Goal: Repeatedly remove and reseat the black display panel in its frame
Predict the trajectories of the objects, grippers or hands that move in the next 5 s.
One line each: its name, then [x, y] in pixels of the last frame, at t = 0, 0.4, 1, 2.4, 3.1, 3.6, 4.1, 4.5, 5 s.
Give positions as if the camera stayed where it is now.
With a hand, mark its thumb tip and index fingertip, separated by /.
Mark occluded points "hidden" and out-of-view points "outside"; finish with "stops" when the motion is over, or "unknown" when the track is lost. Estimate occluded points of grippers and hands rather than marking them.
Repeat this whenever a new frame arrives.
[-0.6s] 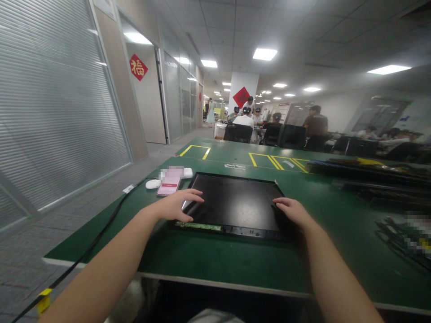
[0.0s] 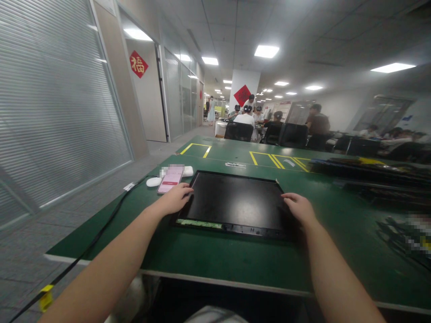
left hand: [190, 196]/[194, 193] [185, 197]/[192, 196] [184, 197]/[192, 195] [183, 197]/[192, 194] [185, 197]/[195, 186] [188, 192]/[191, 180] [191, 188]/[191, 180] [196, 186]/[194, 182] [197, 191]/[196, 187]
right hand: [286, 200]/[281, 198] [287, 207]/[284, 203] [290, 208]/[283, 203] stops

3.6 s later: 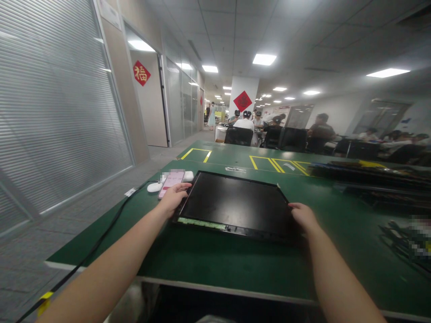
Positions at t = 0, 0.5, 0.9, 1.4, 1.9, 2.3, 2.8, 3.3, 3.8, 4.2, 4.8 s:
black display panel: [236, 199] [237, 199] [237, 199] [237, 200] [237, 196] [239, 190] [245, 185] [269, 182] [312, 193] [320, 196] [316, 197]
left hand: [188, 197]/[192, 185] [191, 193]/[191, 185] [196, 192]/[194, 187] [197, 196]/[197, 192] [199, 193]/[198, 185] [197, 190]/[199, 178] [188, 186]/[191, 175] [198, 191]/[198, 186] [199, 206]/[202, 201] [200, 208]/[203, 203] [200, 210]/[203, 204]
right hand: [293, 214]/[286, 206] [293, 214]/[286, 207] [292, 214]/[286, 207] [291, 213]/[285, 207] [290, 211]/[285, 206] [288, 203]/[288, 203] [297, 193]/[292, 188] [316, 197]/[316, 193] [331, 202]/[338, 202] [334, 205]/[344, 208] [322, 208]/[332, 207]

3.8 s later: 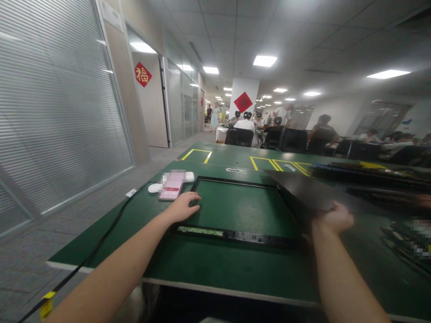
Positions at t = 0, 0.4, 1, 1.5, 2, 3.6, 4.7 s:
black display panel: [312, 194] [321, 197] [317, 198] [314, 197] [311, 197] [299, 184] [243, 188]
left hand: [200, 207]/[202, 202] [200, 209]/[204, 204] [201, 211]/[204, 205] [201, 211]/[203, 206] [201, 210]/[204, 205] [201, 206]/[204, 201] [186, 185]/[189, 181]
right hand: [332, 203]/[339, 204] [335, 207]/[344, 209] [323, 209]/[333, 208] unknown

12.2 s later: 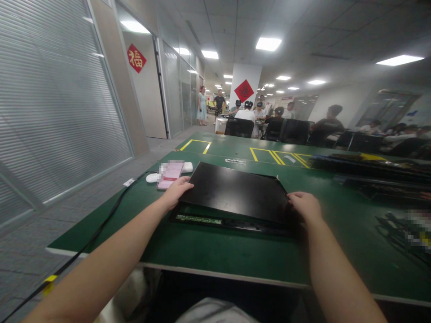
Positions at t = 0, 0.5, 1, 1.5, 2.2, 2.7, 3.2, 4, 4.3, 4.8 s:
left hand: [195, 186]/[196, 180] [196, 186]/[199, 179] [196, 186]/[199, 180] [196, 186]/[199, 180] [197, 187]/[199, 180] [196, 187]/[199, 179] [196, 180]/[198, 176] [195, 191]/[195, 189] stops

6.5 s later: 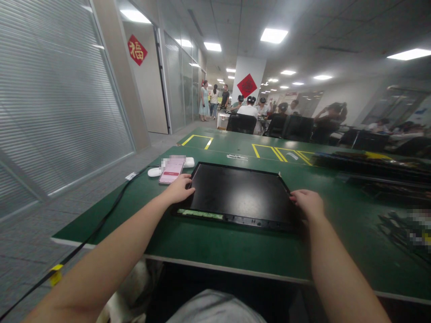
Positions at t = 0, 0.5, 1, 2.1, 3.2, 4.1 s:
left hand: [195, 189]/[194, 186] [195, 189]/[193, 185] [196, 190]/[195, 182] [195, 208]/[207, 197] [192, 188]/[199, 184] [185, 187]/[198, 185]
right hand: [293, 194]/[291, 195] [293, 194]/[290, 195] [293, 194]/[290, 195] [281, 196]/[275, 195] [293, 197]/[288, 195] [294, 203]/[286, 195]

